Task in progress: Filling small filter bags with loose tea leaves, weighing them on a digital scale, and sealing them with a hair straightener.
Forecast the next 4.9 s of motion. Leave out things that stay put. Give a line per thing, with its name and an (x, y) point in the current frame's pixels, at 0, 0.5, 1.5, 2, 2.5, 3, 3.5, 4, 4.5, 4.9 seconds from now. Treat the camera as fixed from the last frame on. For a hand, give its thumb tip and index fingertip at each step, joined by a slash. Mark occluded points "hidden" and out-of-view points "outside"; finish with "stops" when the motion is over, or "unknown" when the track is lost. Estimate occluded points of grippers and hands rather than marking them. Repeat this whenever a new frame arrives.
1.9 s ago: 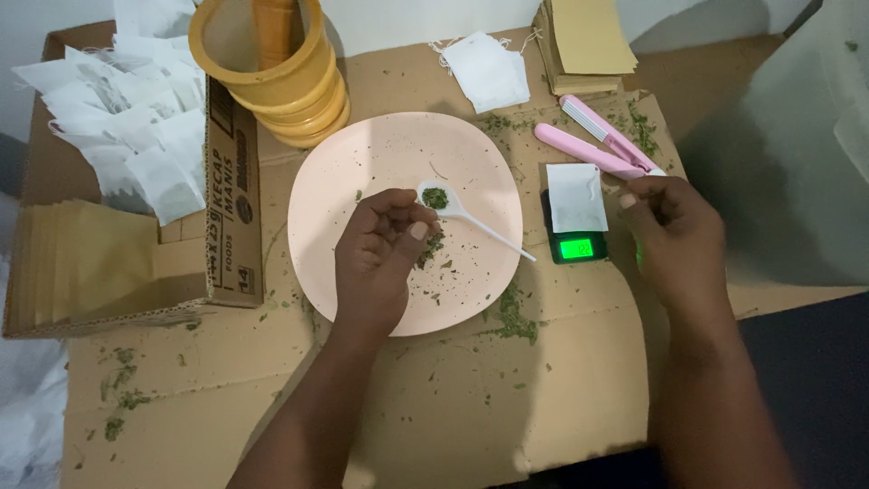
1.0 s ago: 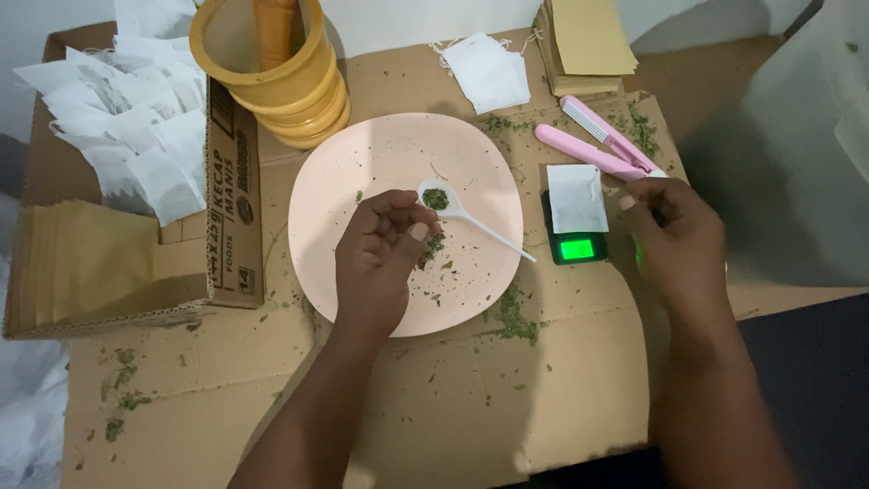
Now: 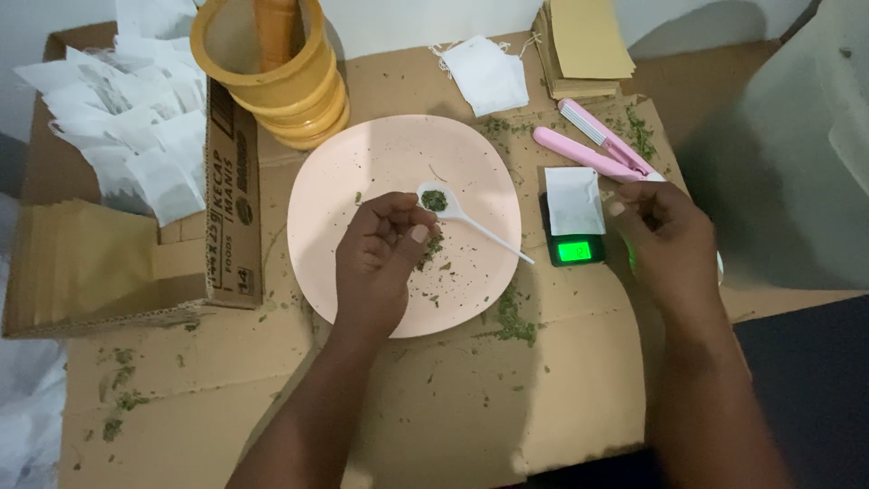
white filter tea bag: (574, 201) (574, 202) (520, 200) (399, 206) (372, 202) (394, 215) (412, 227) (381, 207) stops
white plastic spoon: (463, 217) (463, 217) (463, 217) (463, 217) (453, 213) (475, 191) (464, 190) (466, 211) (463, 221) (465, 221)
left hand: (419, 228)/(415, 203) (423, 230)/(418, 205) (457, 247)/(448, 201) (387, 206)/(390, 206) (355, 194)/(357, 194) (371, 208)/(376, 218) (391, 221)/(374, 248) (354, 200)/(362, 217) stops
right hand: (619, 207)/(618, 194) (603, 214)/(607, 194) (552, 224)/(548, 196) (496, 226)/(501, 202) (468, 229)/(468, 211) (493, 203)/(487, 190) (494, 199)/(481, 179) (489, 221)/(479, 210) stops

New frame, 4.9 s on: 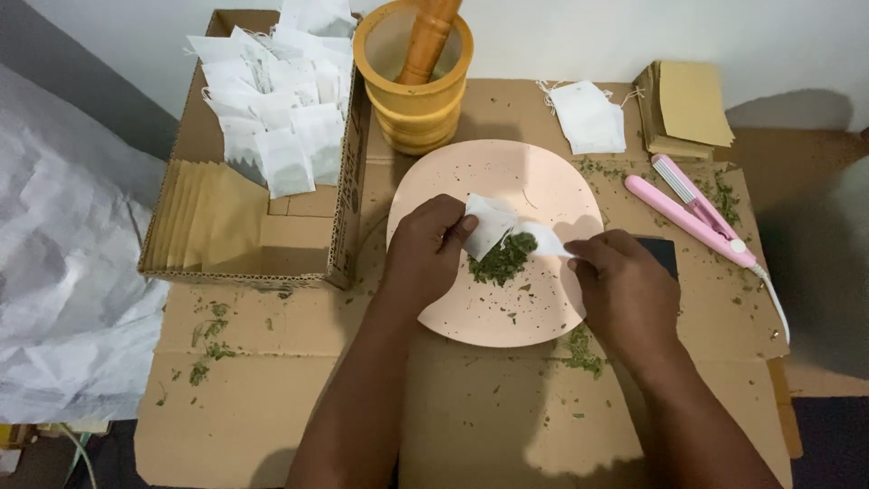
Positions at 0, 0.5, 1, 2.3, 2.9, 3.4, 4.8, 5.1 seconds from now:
white filter tea bag: (487, 224) (489, 227) (491, 228) (499, 240) (507, 247) (508, 245) stops
white plastic spoon: (557, 250) (556, 250) (558, 251) (585, 231) (572, 225) (576, 225) (570, 225) (569, 223)
left hand: (470, 216)/(466, 233) (470, 216)/(468, 233) (472, 217)/(469, 236) (478, 233)/(459, 249) (490, 234)/(471, 259) (491, 235)/(471, 256) (495, 239)/(481, 256) (496, 238)/(487, 254)
right hand: (579, 258)/(570, 248) (578, 259)/(571, 249) (578, 258)/(571, 247) (603, 243)/(596, 226) (591, 240)/(584, 222) (593, 239)/(589, 220) (586, 238)/(584, 220) (586, 237)/(584, 219)

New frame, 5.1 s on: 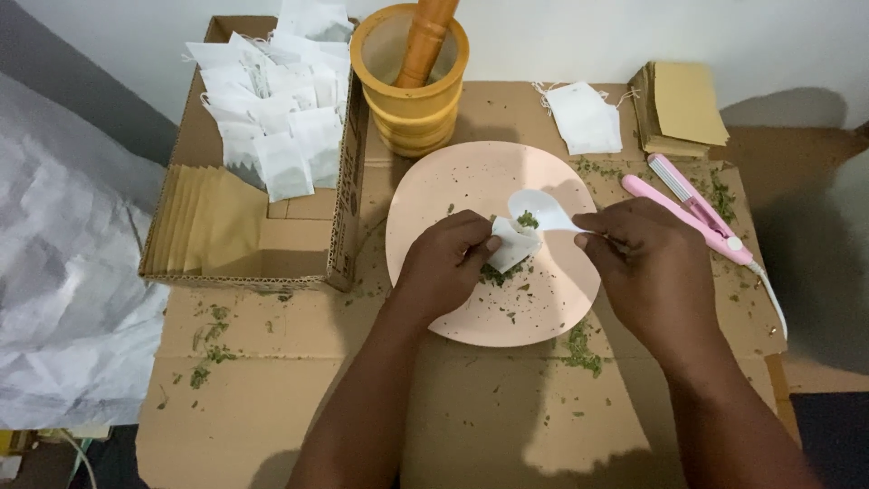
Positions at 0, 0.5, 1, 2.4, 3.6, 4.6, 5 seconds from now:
white filter tea bag: (512, 244) (512, 243) (489, 215) (524, 246) (572, 276) (524, 254) (522, 255)
white plastic spoon: (566, 223) (566, 222) (572, 238) hidden (597, 254) stops
left hand: (494, 238)/(486, 254) (493, 238)/(482, 255) (472, 204)/(487, 212) (532, 248)/(527, 245) (549, 264)/(545, 244) (522, 255)/(518, 247) (521, 257)/(515, 245)
right hand: (583, 236)/(581, 218) (582, 238)/(579, 218) (590, 256)/(584, 238) (547, 245)/(540, 233) (597, 279)/(594, 267) (698, 276)/(661, 267) (701, 273)/(661, 264)

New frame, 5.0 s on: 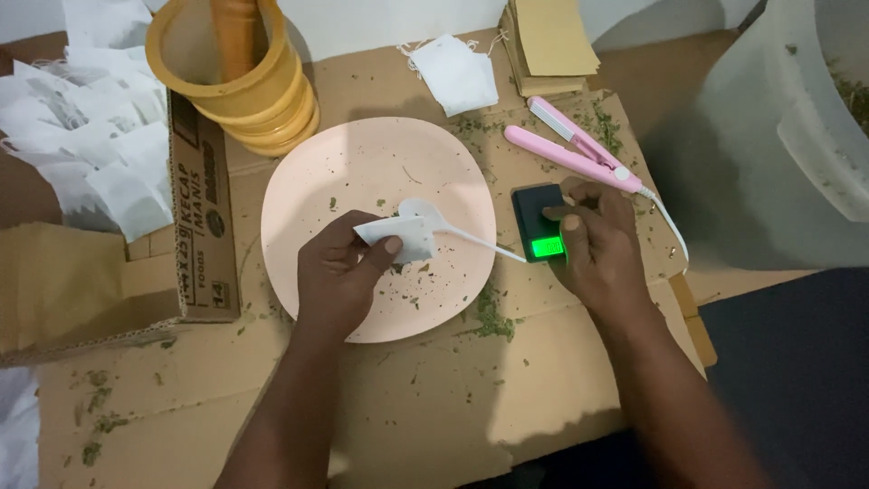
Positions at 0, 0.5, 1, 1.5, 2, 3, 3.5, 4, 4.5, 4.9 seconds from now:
white filter tea bag: (399, 239) (398, 239) (401, 240) (397, 239) (396, 240) (411, 245) (444, 249) (561, 186) (553, 194) (548, 197)
left hand: (396, 242)/(390, 230) (398, 241)/(393, 230) (397, 240)/(392, 229) (394, 238)/(393, 234) (392, 242)/(389, 235) (401, 245)/(398, 235) (430, 268)/(419, 228) (390, 243)/(400, 227) stops
right hand: (575, 216)/(545, 214) (576, 215)/(548, 216) (572, 215)/(546, 212) (583, 218)/(582, 190) (578, 235)/(572, 184) (512, 244)/(515, 214) (473, 267)/(484, 223) (578, 204)/(603, 154) (575, 206)/(597, 157) (570, 208)/(591, 163)

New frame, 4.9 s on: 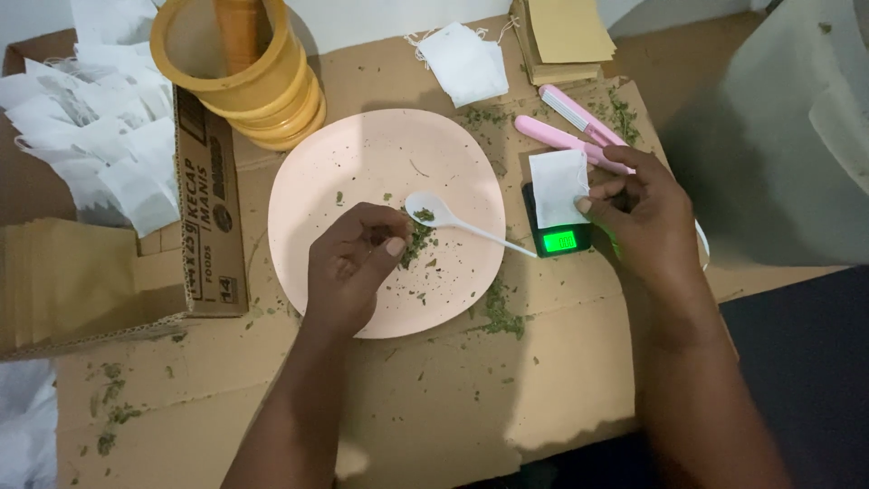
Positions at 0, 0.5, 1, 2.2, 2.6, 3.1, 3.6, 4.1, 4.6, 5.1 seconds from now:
white filter tea bag: (559, 189) (559, 190) (559, 190) (559, 190) (559, 190) (560, 190) (558, 190) (564, 175) (460, 248) (399, 224)
left hand: (397, 238)/(406, 223) (390, 237)/(400, 220) (387, 235)/(393, 216) (390, 238)/(396, 221) (390, 235)/(398, 219) (393, 236)/(402, 221) (393, 234)/(401, 221) (402, 239)/(409, 225) (439, 266)/(434, 230) (394, 231)/(386, 215)
right hand: (582, 201)/(604, 153) (609, 182)/(615, 148) (622, 180)/(626, 154) (620, 181)/(625, 156) (607, 185)/(614, 159) (591, 191)/(597, 163) (587, 193)/(595, 165) (600, 186)/(596, 169) (505, 248)/(503, 236) (618, 196)/(597, 180)

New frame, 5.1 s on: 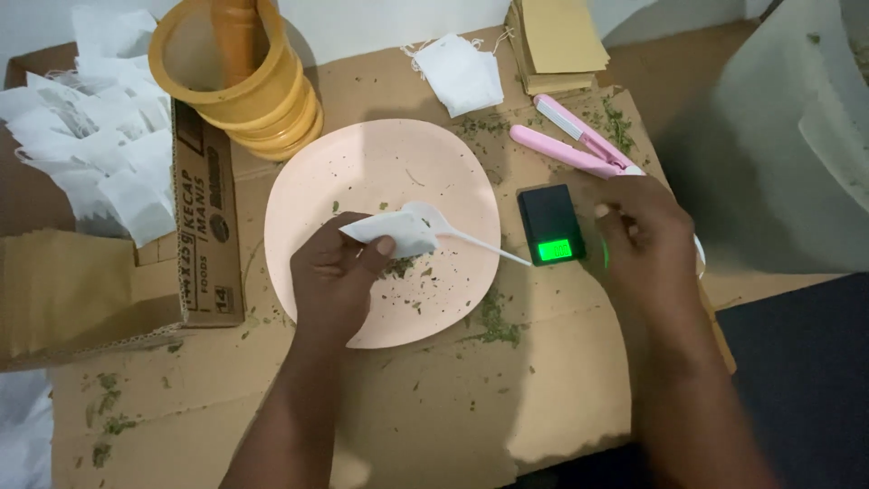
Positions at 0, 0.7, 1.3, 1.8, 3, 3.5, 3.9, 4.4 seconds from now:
white filter tea bag: (394, 234) (397, 232) (400, 234) (399, 235) (401, 237) (402, 238) (419, 248) (446, 262)
left hand: (389, 241)/(381, 225) (392, 242)/(385, 228) (391, 245)/(385, 227) (393, 245)/(383, 225) (395, 244)/(387, 227) (403, 243)/(393, 228) (412, 253)/(402, 236) (435, 271)/(433, 253)
right hand: (611, 205)/(591, 189) (589, 237)/(551, 211) (586, 238)/(550, 209) (584, 240)/(551, 209) (584, 246)/(572, 192) (589, 238)/(585, 187) (556, 235)/(557, 209) (478, 273)/(484, 237)

